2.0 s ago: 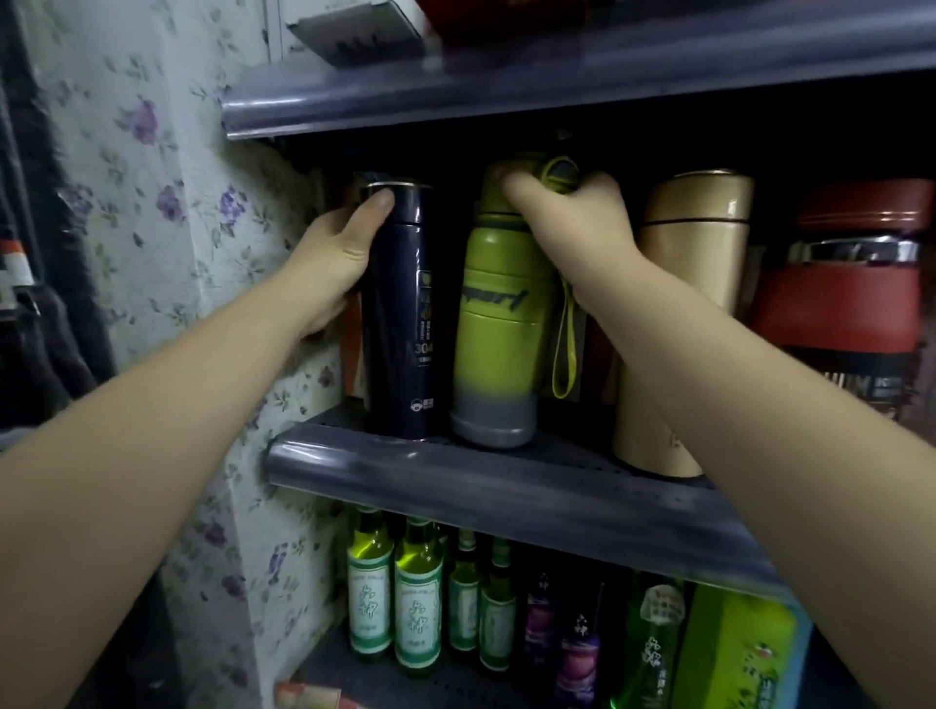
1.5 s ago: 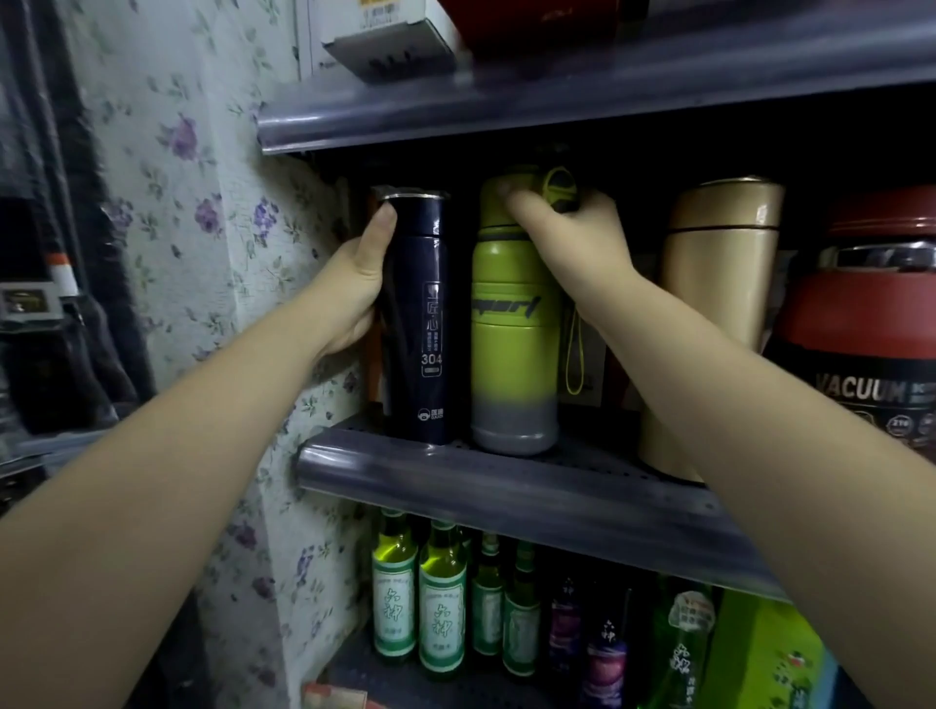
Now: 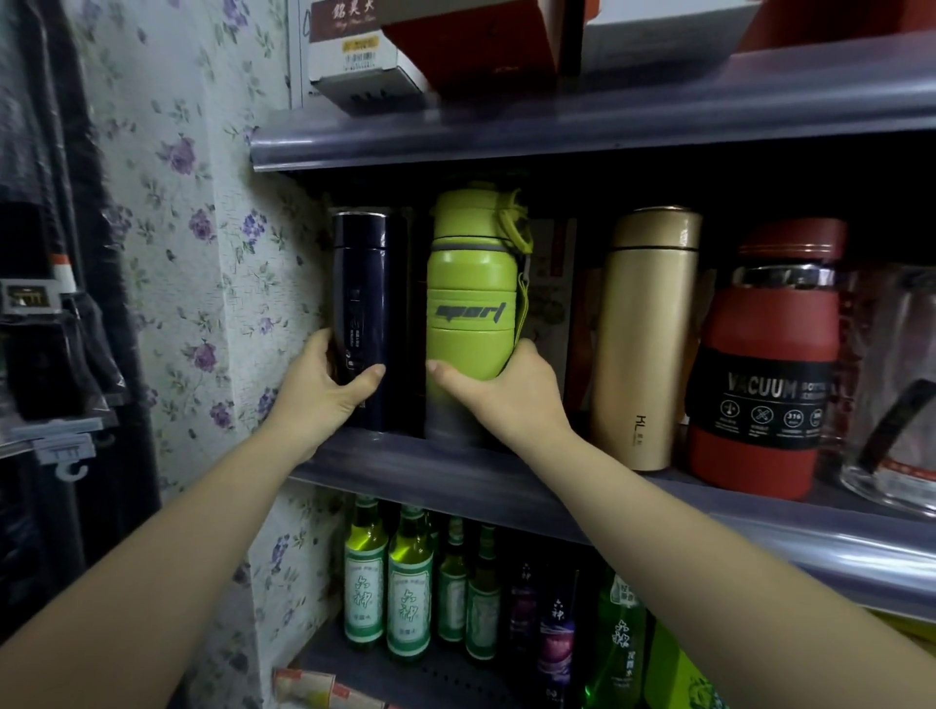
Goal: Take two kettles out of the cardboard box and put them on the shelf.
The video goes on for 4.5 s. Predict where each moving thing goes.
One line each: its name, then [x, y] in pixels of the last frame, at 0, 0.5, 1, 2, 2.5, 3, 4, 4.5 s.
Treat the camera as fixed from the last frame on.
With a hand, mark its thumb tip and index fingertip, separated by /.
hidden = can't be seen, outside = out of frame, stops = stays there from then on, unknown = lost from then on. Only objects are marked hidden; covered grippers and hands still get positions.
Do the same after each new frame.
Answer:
red vacuum bottle with black label: [766, 358] [766, 358] [766, 358] [767, 352] [780, 351] [775, 352] [791, 356] [791, 356]
left hand: [386, 365]/[362, 333] [379, 368]/[365, 345] [497, 361]/[473, 318] [675, 413]/[605, 368] [654, 415]/[603, 371] [658, 418]/[601, 376] outside/[904, 326] outside/[876, 377]
right hand: [428, 363]/[488, 347] [426, 366]/[501, 356] [552, 385]/[582, 351] [722, 431]/[800, 357] [748, 442]/[808, 362] [726, 445]/[807, 394] outside outside

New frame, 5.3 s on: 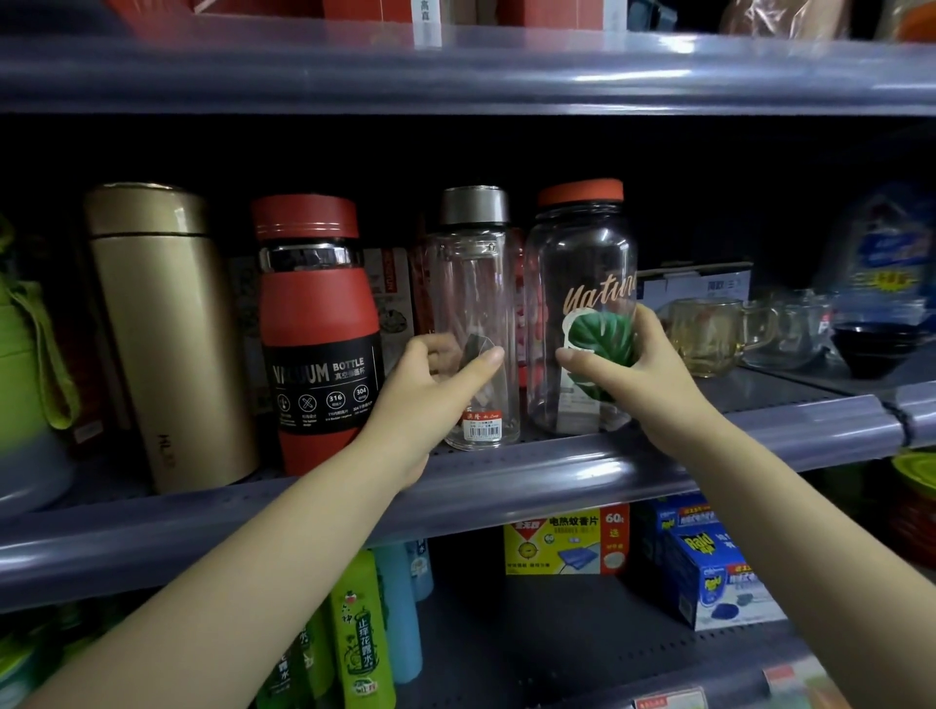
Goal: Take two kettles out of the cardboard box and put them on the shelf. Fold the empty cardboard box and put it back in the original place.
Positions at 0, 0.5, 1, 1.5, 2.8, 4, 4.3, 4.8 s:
clear bottle with silver cap: [477, 319] [478, 318] [470, 320] [390, 365] hidden hidden hidden hidden
clear leaf-print bottle with orange lid: [582, 308] [583, 309] [583, 310] [489, 376] hidden hidden hidden hidden
left hand: [498, 345]/[463, 336] [503, 349]/[460, 334] [504, 366]/[430, 303] outside/[176, 701] unknown
right hand: [561, 354]/[596, 306] [558, 356]/[599, 304] [568, 343]/[638, 279] [244, 588]/[254, 498] outside outside outside outside

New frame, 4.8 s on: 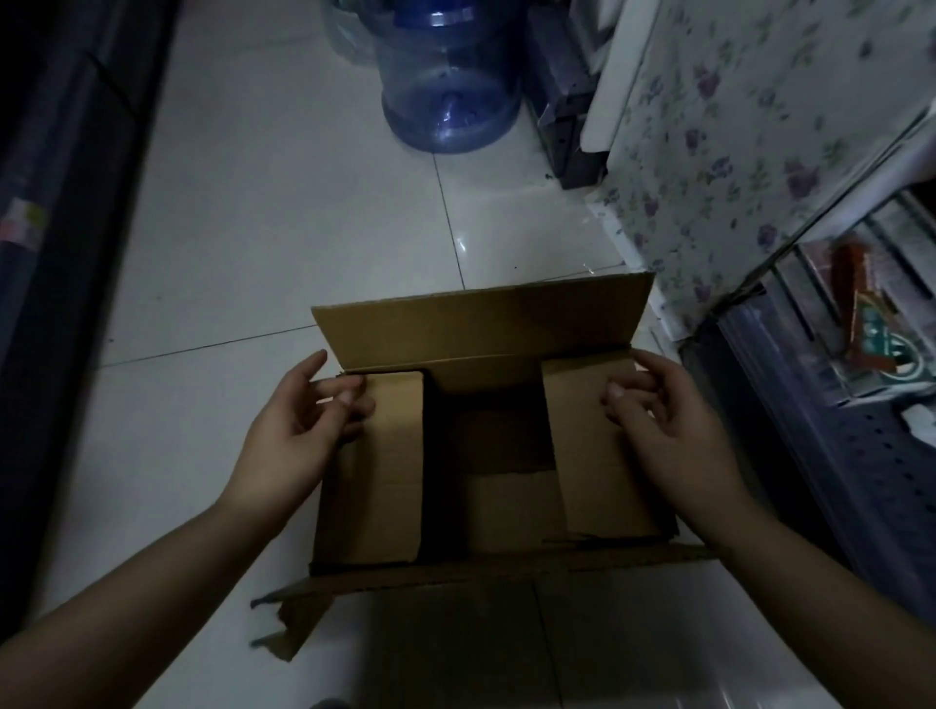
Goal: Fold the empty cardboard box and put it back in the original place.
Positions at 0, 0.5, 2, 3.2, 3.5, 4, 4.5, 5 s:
brown cardboard box: [490, 453] [486, 442] [486, 476] [513, 564] [514, 564] [493, 548] [483, 546] [485, 550]
left hand: [346, 394]/[329, 343] [349, 371]/[341, 323] [364, 458]/[354, 393] [529, 414]/[523, 359] [513, 405]/[507, 359] [454, 401]/[442, 359] [456, 403]/[443, 358] [499, 440]/[487, 381]
right hand: [609, 388]/[626, 343] [587, 357]/[618, 277] [594, 409]/[609, 341] [541, 418]/[521, 364] [543, 418]/[526, 387] [592, 381]/[557, 406] [575, 426]/[551, 401] [532, 441]/[529, 399]

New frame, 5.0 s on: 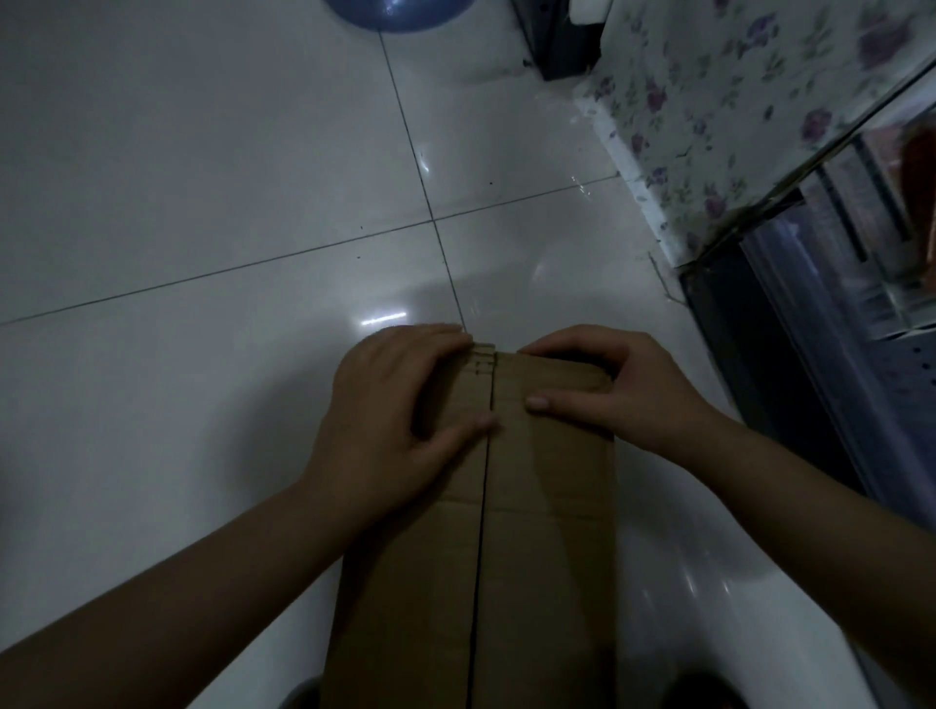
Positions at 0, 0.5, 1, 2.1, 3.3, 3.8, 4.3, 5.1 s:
brown cardboard box: [477, 534] [486, 511] [441, 431] [498, 448] hidden hidden hidden hidden
left hand: [489, 406]/[469, 331] [498, 357]/[462, 304] [327, 305]/[278, 318] [322, 396]/[311, 353] unknown
right hand: [528, 402]/[522, 351] [500, 355]/[519, 282] [564, 375]/[587, 297] [663, 366]/[640, 356] unknown

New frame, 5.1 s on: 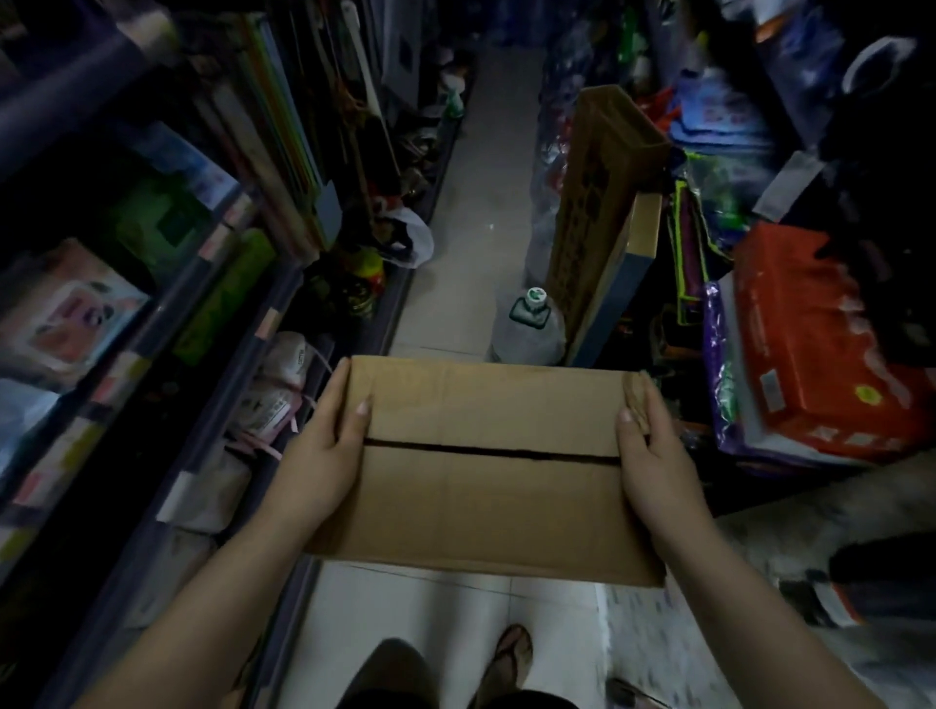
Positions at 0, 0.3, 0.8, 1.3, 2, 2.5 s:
brown cardboard box: [490, 462] [469, 356] [412, 258] [429, 344] [444, 424] [445, 432]
left hand: [366, 391]/[344, 345] [370, 300]/[351, 270] [345, 221]/[335, 202] [383, 320]/[375, 307] [411, 406]/[403, 394] [412, 415]/[408, 400]
right hand: [624, 404]/[644, 363] [577, 308]/[595, 282] [491, 230]/[510, 215] [484, 331]/[499, 318] [484, 410]/[488, 415] [481, 424]/[491, 410]

